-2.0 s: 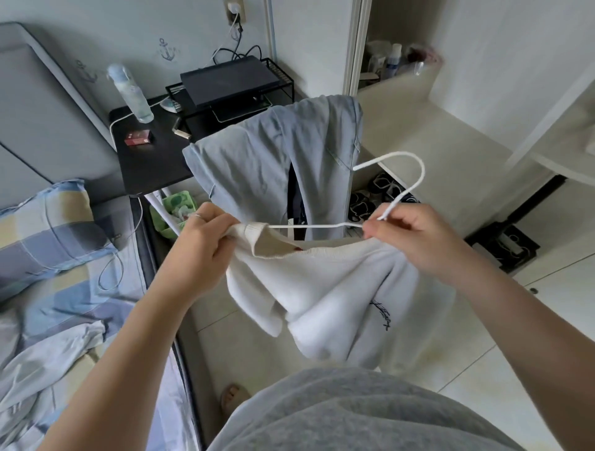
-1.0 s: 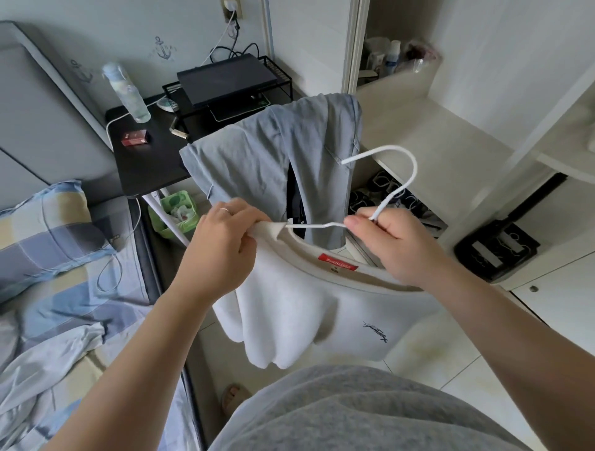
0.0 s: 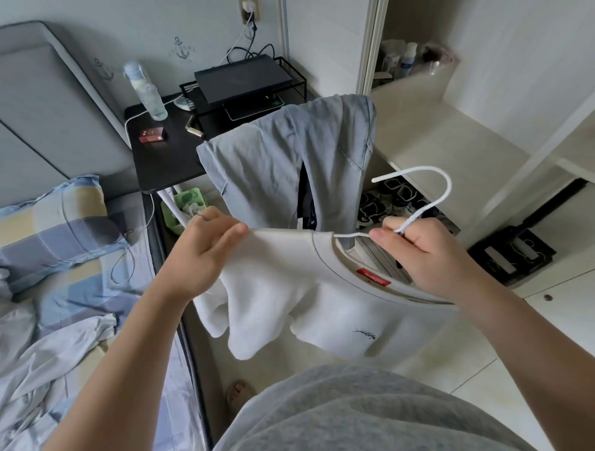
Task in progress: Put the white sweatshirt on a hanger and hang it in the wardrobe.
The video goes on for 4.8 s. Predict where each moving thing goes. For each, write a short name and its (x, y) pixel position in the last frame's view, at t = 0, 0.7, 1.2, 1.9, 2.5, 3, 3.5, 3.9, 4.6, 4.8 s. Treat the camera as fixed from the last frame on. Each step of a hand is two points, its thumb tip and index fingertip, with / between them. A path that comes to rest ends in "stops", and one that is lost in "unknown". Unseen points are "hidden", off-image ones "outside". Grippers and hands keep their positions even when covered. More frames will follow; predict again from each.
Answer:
white crew-neck sweatshirt: (311, 293) (328, 309) (319, 304) (271, 275) (272, 280) (277, 290) (294, 291) (316, 278) (312, 280) (322, 283)
white wire hanger: (400, 230) (386, 233) (369, 215) (332, 143) (307, 133) (270, 170) (312, 203) (322, 154) (346, 158) (367, 158)
left hand: (244, 219)/(237, 250) (290, 249)/(289, 257) (285, 242)/(288, 251) (247, 201)/(252, 204) (233, 202)/(239, 208) (191, 223)/(203, 220) (236, 230)/(240, 236) (246, 210)/(252, 221) (241, 195)/(251, 191) (222, 202)/(228, 193)
right hand: (374, 230)/(412, 249) (364, 236)/(402, 252) (347, 219)/(389, 236) (302, 278)/(305, 242) (311, 291)/(333, 290) (371, 247)/(389, 252) (372, 193)/(373, 200) (362, 188)/(344, 198) (350, 171)/(336, 158) (367, 169)/(366, 190)

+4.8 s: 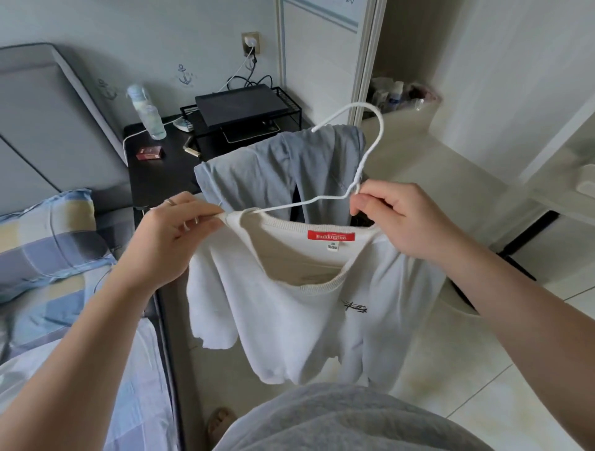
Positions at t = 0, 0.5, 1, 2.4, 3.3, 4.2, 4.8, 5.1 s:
white crew-neck sweatshirt: (311, 302) (318, 302) (304, 292) (293, 289) (286, 295) (294, 290) (301, 285) (330, 286)
white wire hanger: (356, 186) (365, 185) (370, 188) (307, 179) (291, 174) (297, 197) (313, 176) (363, 179)
left hand: (219, 221)/(225, 213) (228, 224)/(232, 228) (221, 231)/(225, 233) (208, 219)/(213, 229) (196, 218)/(205, 222) (203, 231)/(208, 241) (224, 216)/(227, 224) (264, 205)/(272, 203)
right hand: (356, 196)/(355, 215) (364, 197)/(363, 214) (368, 198)/(365, 216) (400, 216)/(393, 214) (396, 237)/(394, 237) (412, 222)/(408, 224) (405, 230)/(408, 235) (423, 235)/(442, 249)

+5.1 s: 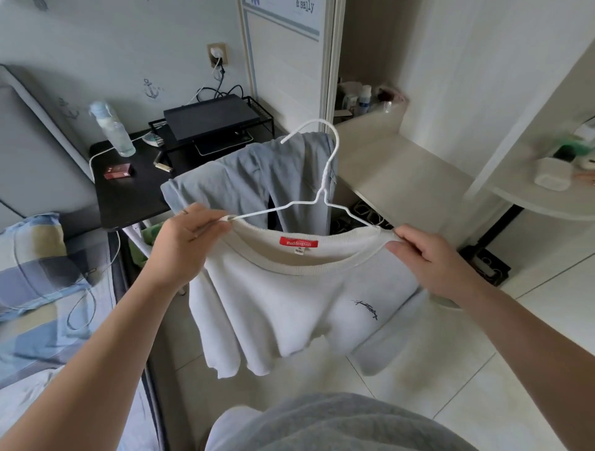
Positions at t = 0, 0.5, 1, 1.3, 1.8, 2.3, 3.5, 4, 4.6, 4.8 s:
white crew-neck sweatshirt: (297, 302) (371, 255) (413, 118) (412, 68) outside outside outside outside outside outside
white wire hanger: (323, 191) (415, 130) outside outside outside outside outside outside outside outside
left hand: (226, 224)/(233, 222) (319, 155)/(325, 157) (409, 20)/(407, 36) outside outside outside outside outside outside outside
right hand: (388, 242)/(406, 255) (469, 201)/(474, 217) (536, 68)/(533, 100) outside/(505, 36) outside outside outside outside outside outside

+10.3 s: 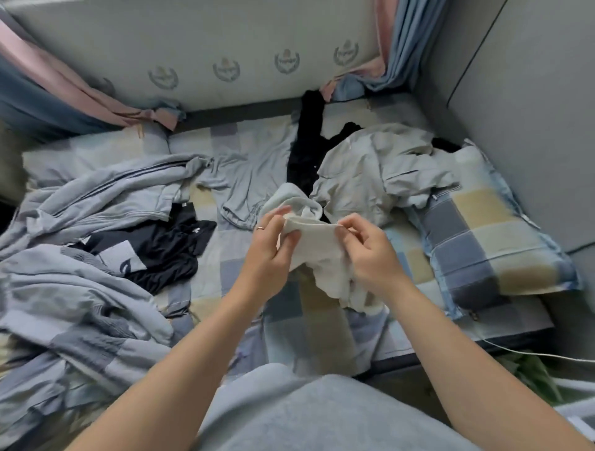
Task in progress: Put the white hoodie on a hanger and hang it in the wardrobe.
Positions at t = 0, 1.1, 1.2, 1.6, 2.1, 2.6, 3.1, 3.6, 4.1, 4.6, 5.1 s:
white hoodie with blue lettering: (316, 251) (189, 329) (180, 333) (157, 336) (158, 326) (176, 349) (108, 276) outside (153, 222) (184, 335) (174, 309)
left hand: (295, 229)/(301, 231) (189, 299)/(188, 253) (194, 306)/(195, 274) (104, 253)/(121, 280) (24, 219)/(48, 248) (180, 303)/(190, 268) outside unknown
right hand: (336, 227)/(335, 239) (216, 274)/(205, 283) (187, 276)/(168, 275) (183, 309)/(200, 307) (244, 318)/(245, 322) (94, 269)/(112, 266) outside/(130, 138) unknown

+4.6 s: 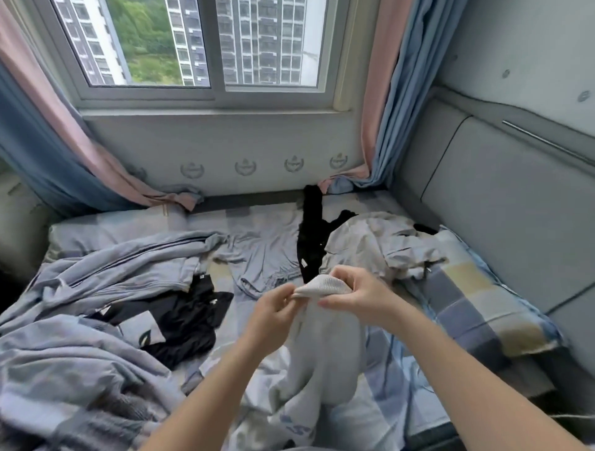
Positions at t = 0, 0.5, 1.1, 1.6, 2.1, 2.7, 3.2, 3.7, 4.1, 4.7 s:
white hoodie with blue lettering: (307, 363) (286, 344) (312, 342) (320, 356) (277, 365) (284, 363) (340, 379) (333, 345) (282, 382) (297, 367)
left hand: (301, 298)/(295, 311) (260, 254)/(268, 263) (316, 323)/(318, 316) (300, 330)/(297, 346) (275, 285)/(279, 298) (255, 277)/(263, 277) (322, 384)/(306, 359) (266, 352)/(271, 352) (282, 328)/(290, 322) (271, 331)/(262, 327)
right hand: (318, 305)/(332, 295) (329, 329)/(338, 339) (337, 255)/(324, 260) (357, 285)/(361, 278) (310, 331)/(309, 323) (322, 334)/(326, 352) (357, 283)/(347, 293) (404, 267)/(382, 274) (326, 346)/(332, 315) (327, 318)/(323, 319)

